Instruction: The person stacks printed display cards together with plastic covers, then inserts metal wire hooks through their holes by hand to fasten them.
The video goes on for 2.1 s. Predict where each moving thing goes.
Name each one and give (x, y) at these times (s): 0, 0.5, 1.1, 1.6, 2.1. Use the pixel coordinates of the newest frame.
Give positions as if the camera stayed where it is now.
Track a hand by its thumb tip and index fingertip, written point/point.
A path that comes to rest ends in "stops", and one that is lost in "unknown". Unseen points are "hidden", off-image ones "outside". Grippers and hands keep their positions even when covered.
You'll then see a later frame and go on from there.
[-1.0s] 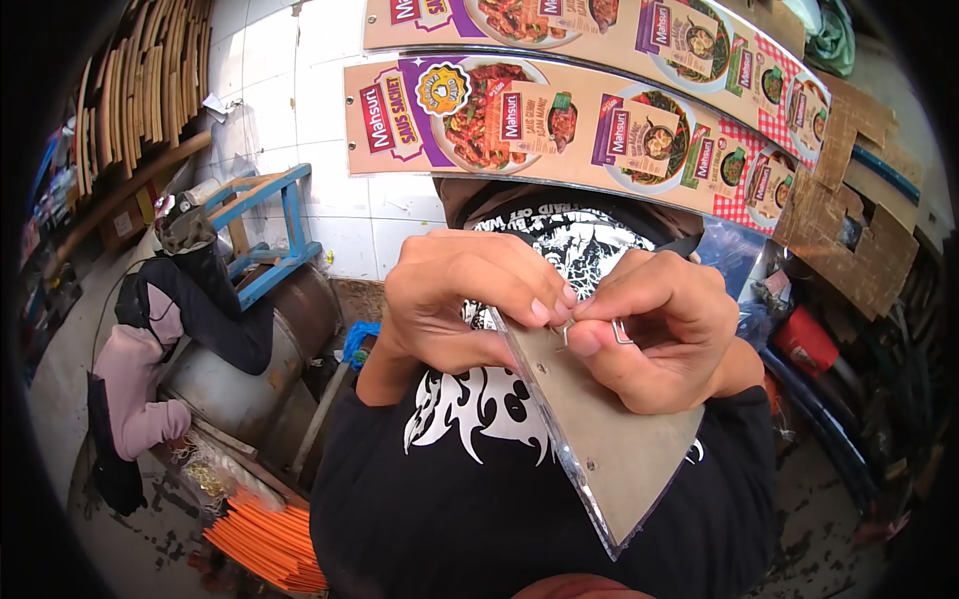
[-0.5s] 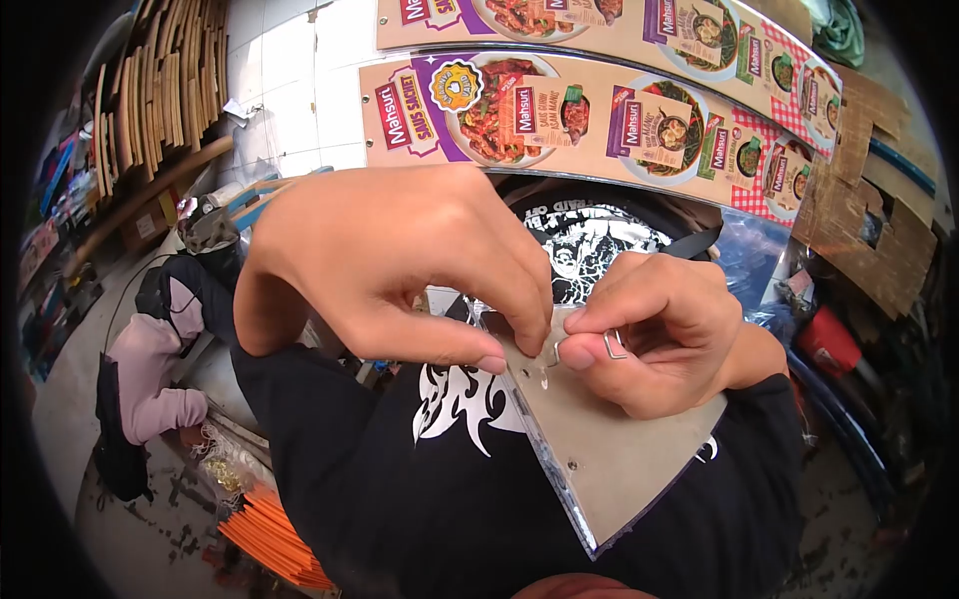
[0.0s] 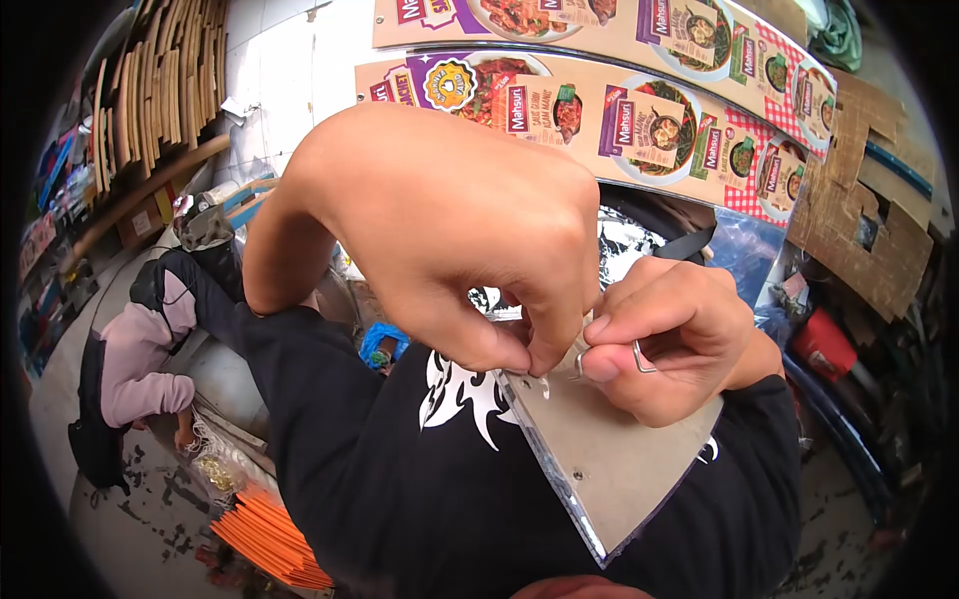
brown-backed display card with clear plastic cover: (614, 446) (602, 448) (599, 444) (605, 428) (629, 403)
metal wire hook: (616, 356) (615, 356) (619, 348) (621, 338) (655, 277)
left hand: (517, 360)/(520, 356) (511, 363)/(507, 356) (510, 339)/(511, 336) (502, 365)/(516, 337) (558, 341)/(547, 319)
right hand: (572, 352)/(591, 333) (563, 358)/(585, 328) (560, 352)/(587, 321) (575, 334)/(593, 307) (605, 285)/(623, 255)

